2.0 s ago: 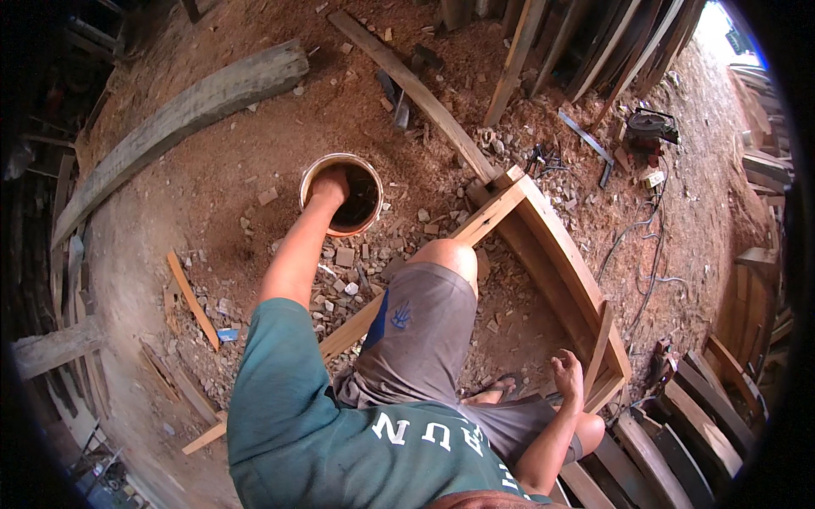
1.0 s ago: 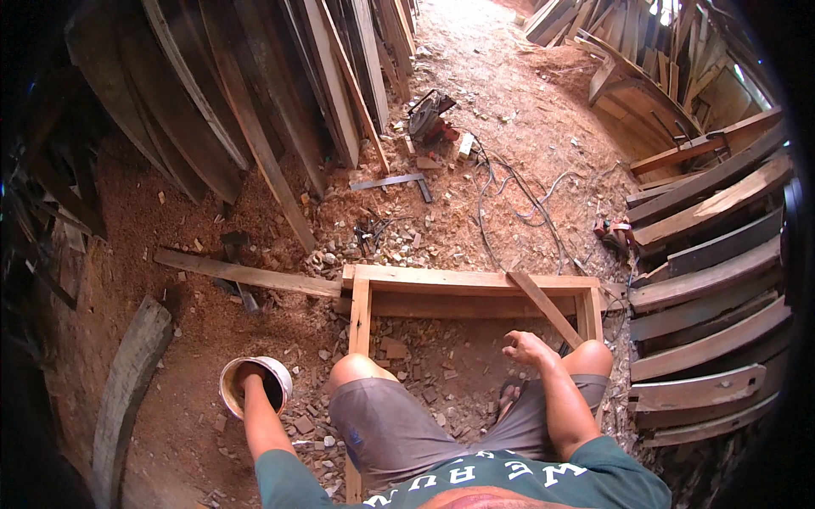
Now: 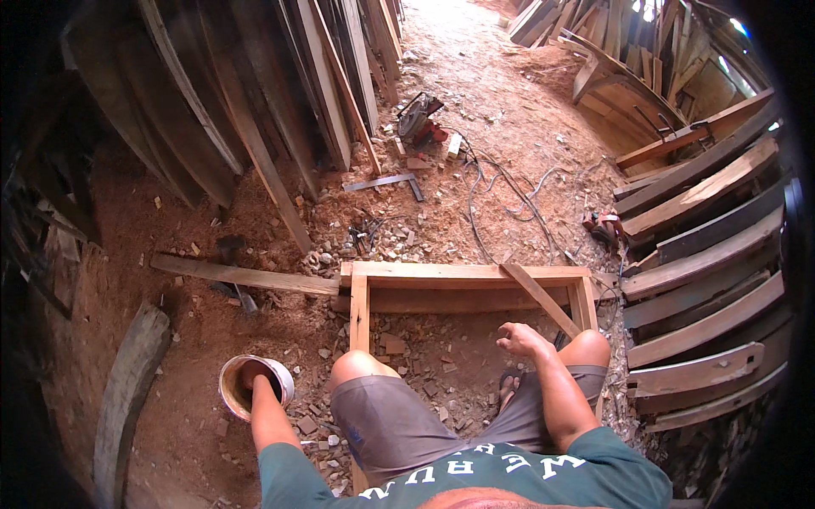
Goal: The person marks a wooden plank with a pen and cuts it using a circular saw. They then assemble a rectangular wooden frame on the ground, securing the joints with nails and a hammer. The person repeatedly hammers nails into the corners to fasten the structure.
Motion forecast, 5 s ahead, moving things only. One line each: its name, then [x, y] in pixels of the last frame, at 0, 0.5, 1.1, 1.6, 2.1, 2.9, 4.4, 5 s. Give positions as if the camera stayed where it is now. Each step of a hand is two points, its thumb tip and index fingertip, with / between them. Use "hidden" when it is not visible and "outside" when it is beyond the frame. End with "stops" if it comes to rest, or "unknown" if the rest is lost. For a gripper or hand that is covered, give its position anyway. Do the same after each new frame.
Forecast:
handful of small nails: hidden hidden hidden [256, 383] [258, 391] [256, 387] [282, 296] hidden
left hand: [257, 367]/[252, 372] [257, 365]/[251, 370] [263, 359]/[262, 361] [250, 377]/[251, 371] [237, 391]/[248, 377] [233, 391]/[250, 369] [278, 262]/[293, 257] [402, 216]/[411, 219]
right hand: [500, 344]/[502, 331] [499, 345]/[502, 331] [492, 342]/[491, 330] [476, 322]/[472, 311] [477, 329]/[474, 319] [470, 342]/[464, 329] [489, 439]/[490, 444] [545, 438]/[544, 438]

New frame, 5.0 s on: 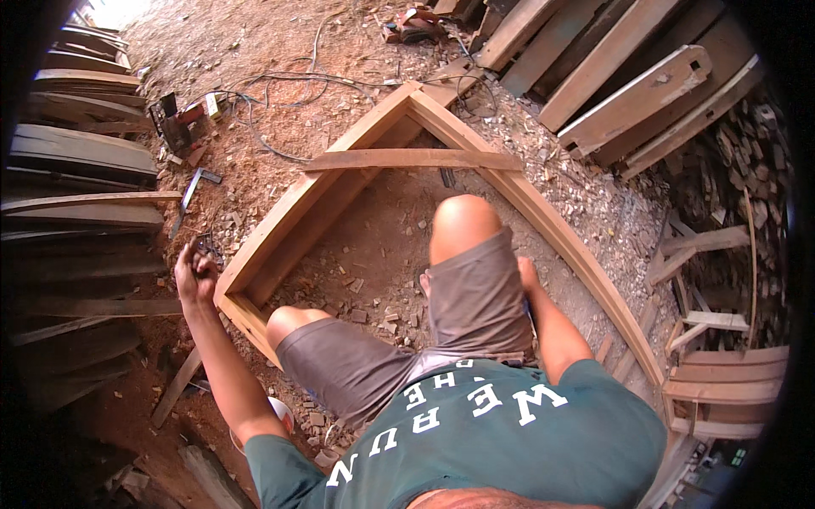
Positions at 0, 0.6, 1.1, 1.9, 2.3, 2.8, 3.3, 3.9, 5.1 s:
hammer with dark handle: hidden [532, 188] [519, 190] [513, 181] [520, 179] [514, 180] [518, 182] [519, 182] [466, 180]
thin flat wooden brace strip: [414, 158] [414, 158] [402, 172] [401, 176] [400, 174] [397, 178] [403, 177] [404, 176] [403, 163]
left hand: [183, 245]/[190, 238] [328, 186]/[334, 197] [357, 203]/[361, 214] [352, 186]/[352, 191] [360, 185]/[362, 190] [356, 187]/[358, 194] [351, 187]/[352, 192] [354, 185]/[354, 190] [448, 173]/[447, 169]
right hand: [509, 265]/[510, 264] [520, 171]/[527, 180] [499, 169]/[504, 173] [498, 169]/[503, 175] [501, 168]/[505, 174] [499, 169]/[505, 174] [498, 170]/[503, 177] [499, 165]/[501, 172] [462, 179]/[461, 175]

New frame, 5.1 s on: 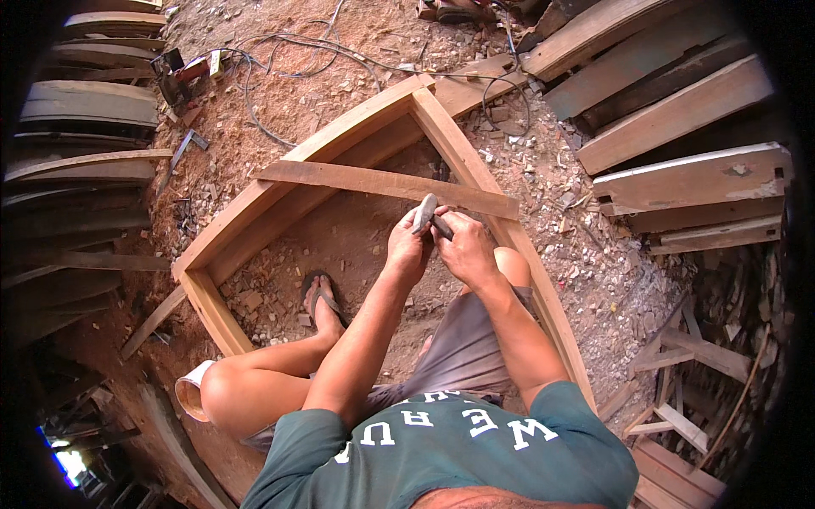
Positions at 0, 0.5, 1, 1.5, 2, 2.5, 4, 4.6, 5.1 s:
hammer with dark handle: [444, 230] [490, 205] [530, 202] [532, 200] [531, 200] [530, 203] [396, 203] [375, 207] [411, 265]
thin flat wooden brace strip: [392, 183] [392, 183] [388, 182] [386, 181] [384, 181] [385, 183] [355, 183] [355, 183] [371, 184]
left hand: [428, 212]/[434, 202] [407, 202]/[410, 198] [335, 183]/[340, 189] [345, 180]/[347, 185] [346, 180]/[347, 186] [346, 182]/[347, 188] [357, 194]/[365, 186] [346, 201]/[347, 198] [268, 158]/[269, 158]
right hand: [438, 228]/[441, 221] [471, 205]/[479, 199] [513, 200]/[515, 191] [515, 203]/[516, 197] [515, 204]/[515, 199] [514, 206]/[515, 201] [377, 195]/[382, 191] [351, 200]/[355, 197] [391, 254]/[387, 244]

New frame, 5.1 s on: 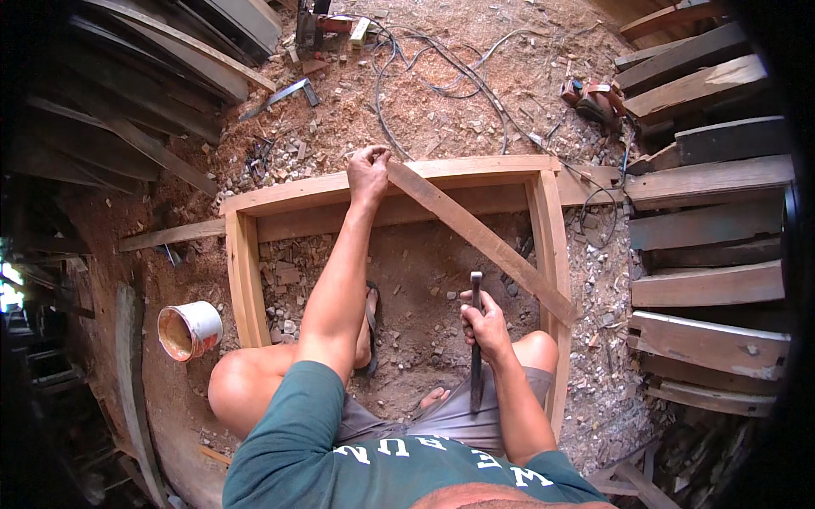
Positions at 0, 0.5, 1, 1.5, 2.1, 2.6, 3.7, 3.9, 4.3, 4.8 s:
hammer with dark handle: [476, 324] [476, 287] [451, 204] [419, 180] [446, 191] [417, 175] [428, 176] [427, 183] [424, 182] [536, 272]
thin flat wooden brace strip: [484, 238] [488, 238] [497, 249] [492, 242] [473, 233] [475, 233] [480, 233] [479, 233] [490, 236] [484, 240]
left hand: [387, 154]/[387, 153] [400, 167]/[398, 164] [403, 172]/[401, 169] [403, 171]/[401, 168] [425, 195]/[421, 207] [424, 192]/[422, 208] [423, 194]/[422, 208] [426, 190]/[423, 204] [423, 193]/[421, 207] [493, 265]/[500, 259]
right hand: [464, 306]/[463, 295] [462, 283]/[463, 265] [451, 221]/[456, 199] [429, 195]/[427, 171] [453, 210]/[456, 187] [436, 196]/[437, 170] [433, 196]/[437, 177] [441, 195]/[445, 182] [435, 203]/[439, 187] [516, 288]/[526, 280]

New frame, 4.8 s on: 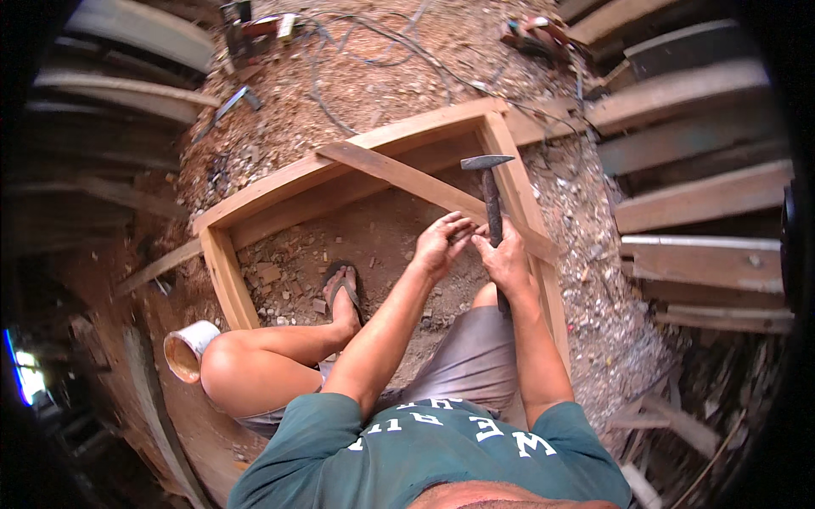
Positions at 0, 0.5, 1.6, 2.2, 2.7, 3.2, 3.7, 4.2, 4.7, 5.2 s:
hammer with dark handle: [493, 214] [555, 255] [569, 285] [567, 275] [561, 278] [509, 300] hidden hidden hidden hidden
left hand: [451, 218]/[459, 210] [515, 250]/[522, 249] [532, 241]/[535, 237] [532, 243]/[536, 239] [523, 240]/[531, 224] [423, 181]/[429, 173] [153, 316]/[143, 295] [212, 431]/[212, 424] [244, 171]/[245, 180] [271, 163]/[270, 172]
right hand: [476, 235]/[484, 224] [529, 264]/[537, 263] [557, 299]/[565, 292] [554, 292]/[571, 274] [550, 293]/[564, 276] [508, 314]/[514, 301] [506, 281]/[500, 271] [456, 218]/[458, 190] [463, 227]/[467, 198] [273, 114]/[274, 108]

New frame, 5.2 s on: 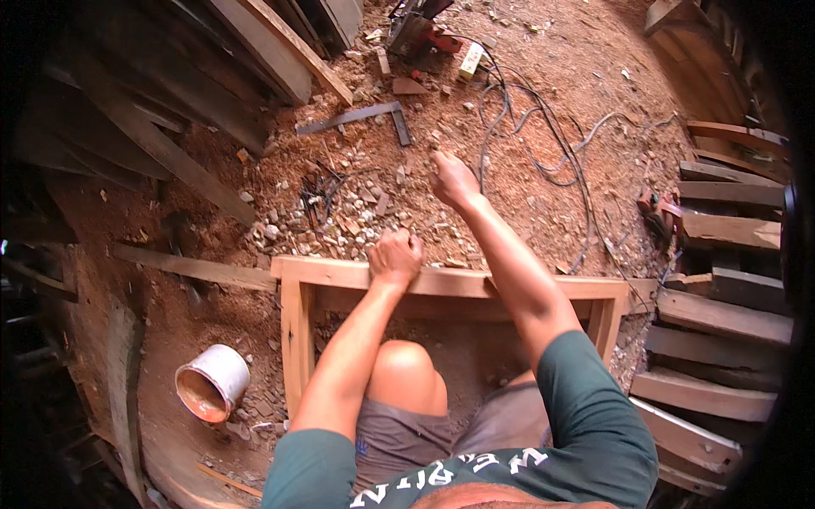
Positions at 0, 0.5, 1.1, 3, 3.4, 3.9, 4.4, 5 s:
thin flat wooden brace strip: [541, 334] [541, 334] [541, 334] [541, 334] [541, 334] [541, 334] [541, 334] [550, 350]
metal try square: [367, 112] [370, 126] [589, 330] [582, 322] [579, 321] [586, 326] stops
rectangular wooden frame: [448, 281] [448, 281] [448, 281] [448, 281] [448, 281] [448, 281] [492, 265] [504, 268]
left hand: [411, 237]/[402, 243] [404, 244]/[399, 251] [406, 230]/[394, 235] [568, 292]/[583, 264] [563, 299]/[590, 265] [565, 301]/[582, 271] stops
right hand: [433, 174]/[435, 166] [403, 146]/[409, 138] [532, 349]/[530, 337] [560, 286]/[555, 284] [559, 282]/[551, 283] [523, 357]/[516, 353] [545, 471]/[554, 473] [545, 465]/[556, 472]

